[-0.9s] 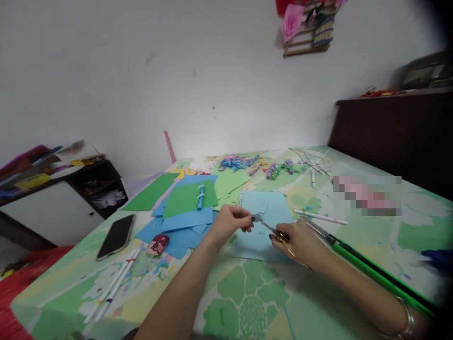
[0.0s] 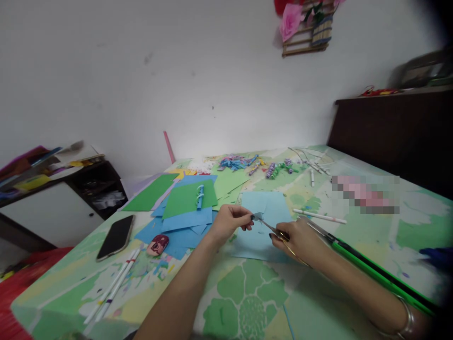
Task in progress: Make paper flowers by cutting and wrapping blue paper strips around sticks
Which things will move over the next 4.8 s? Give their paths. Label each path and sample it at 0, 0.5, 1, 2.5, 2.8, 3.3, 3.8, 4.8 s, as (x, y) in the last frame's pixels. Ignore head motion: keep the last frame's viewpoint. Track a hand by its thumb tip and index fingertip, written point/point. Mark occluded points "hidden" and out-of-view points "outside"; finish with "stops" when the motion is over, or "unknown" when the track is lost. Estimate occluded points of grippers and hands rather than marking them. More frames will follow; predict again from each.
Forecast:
right hand: (275, 236)/(285, 247) (275, 236)/(287, 245) (273, 234)/(285, 243) (272, 233)/(285, 243) (272, 232)/(285, 243) (273, 233)/(285, 244) (274, 233)/(285, 244) (275, 231)/(281, 237)

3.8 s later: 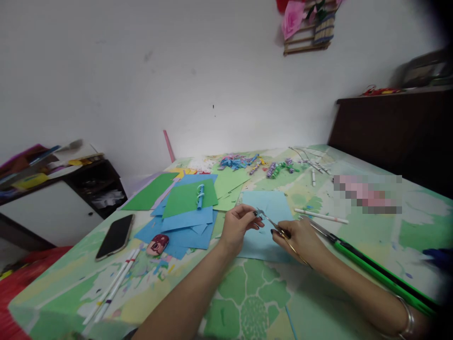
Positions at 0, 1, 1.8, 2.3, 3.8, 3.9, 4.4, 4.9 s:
gold-handled scissors: (280, 231) (278, 228) (279, 228) (279, 228) (283, 222) (284, 222) (282, 227) (282, 227)
small light blue paper piece: (260, 213) (261, 216) (262, 217) (263, 217) (261, 217) (262, 216) (267, 218) (271, 223)
left hand: (257, 214)/(256, 212) (262, 216)/(261, 216) (262, 216)/(262, 216) (263, 217)/(264, 217) (260, 214)/(260, 214) (259, 212)/(258, 213) (265, 218)/(264, 217) (274, 223)/(274, 220)
right hand: (275, 233)/(287, 244) (276, 231)/(283, 237) (278, 230)/(285, 233) (277, 230)/(284, 233) (281, 225)/(288, 229) (284, 224)/(289, 226) (278, 219)/(272, 221) (274, 219)/(276, 227)

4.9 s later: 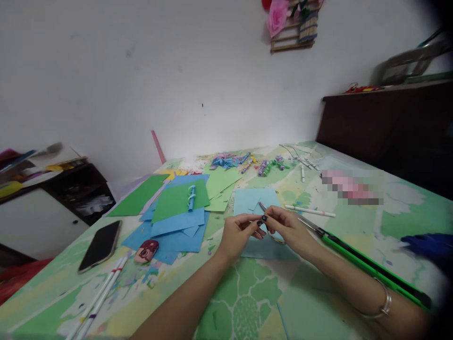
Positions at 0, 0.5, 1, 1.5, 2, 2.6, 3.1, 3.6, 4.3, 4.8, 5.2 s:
left hand: (263, 221)/(265, 218) (262, 222)/(265, 221) (259, 218)/(258, 218) (260, 222)/(258, 221) (262, 224)/(260, 223) (256, 216)/(254, 217) (256, 218)/(248, 217) (252, 220)/(249, 218) (258, 224)/(260, 221) (260, 224)/(262, 224) (260, 224)/(263, 224)
right hand: (264, 217)/(266, 225) (263, 219)/(265, 225) (266, 218)/(266, 224) (267, 222)/(269, 227) (265, 224)/(266, 228) (269, 223)/(270, 225) (268, 226)/(268, 227) (266, 220)/(266, 220) (269, 222)/(264, 222) (268, 228)/(261, 213) (265, 225)/(262, 224)

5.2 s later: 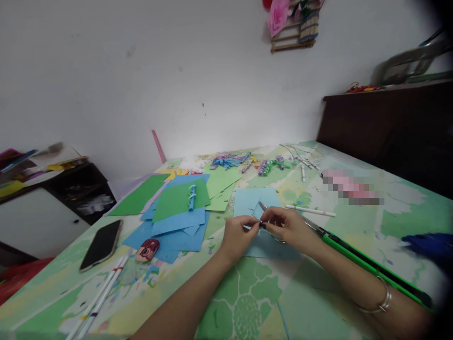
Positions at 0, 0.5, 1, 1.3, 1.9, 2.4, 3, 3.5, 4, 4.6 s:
left hand: (260, 224)/(264, 223) (257, 221)/(259, 218) (260, 221)/(257, 217) (257, 220)/(254, 218) (264, 221)/(259, 217) (264, 221)/(260, 219) stops
right hand: (265, 225)/(262, 224) (269, 215)/(265, 213) (263, 222)/(265, 223) (264, 222)/(266, 222) (266, 222)/(268, 222) (264, 221)/(268, 222) (263, 220)/(268, 217) stops

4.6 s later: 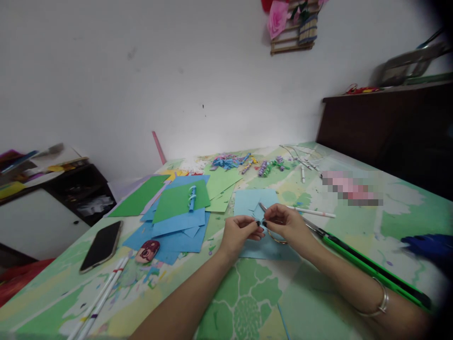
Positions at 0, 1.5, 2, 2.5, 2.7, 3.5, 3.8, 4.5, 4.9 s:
small light blue paper piece: (261, 224) (270, 260) (268, 255) (274, 262) (273, 260) (269, 257) stops
blue hot glue gun: (432, 247) hidden hidden outside (378, 267) (313, 273) stops
left hand: (261, 223)/(259, 223) (267, 258)/(267, 258) (265, 252)/(264, 246) (272, 265)/(272, 262) (270, 261)/(272, 261) (262, 256)/(269, 257) stops

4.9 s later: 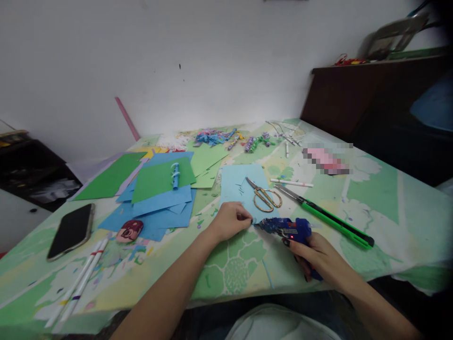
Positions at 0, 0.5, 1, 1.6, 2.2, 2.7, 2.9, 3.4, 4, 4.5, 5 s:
blue hot glue gun: (293, 231) (294, 231) (296, 231) (305, 230) (292, 234) (293, 233) (292, 233) (292, 233) (312, 232) (316, 232) (317, 233)
right hand: (285, 241)/(301, 264) (286, 241)/(302, 264) (287, 240)/(301, 263) (295, 238)/(302, 256) (286, 244)/(298, 263) (287, 243)/(298, 263) (285, 243)/(296, 261) (286, 242)/(297, 262) (302, 239)/(304, 256) (305, 239)/(305, 254) (306, 240)/(305, 254)

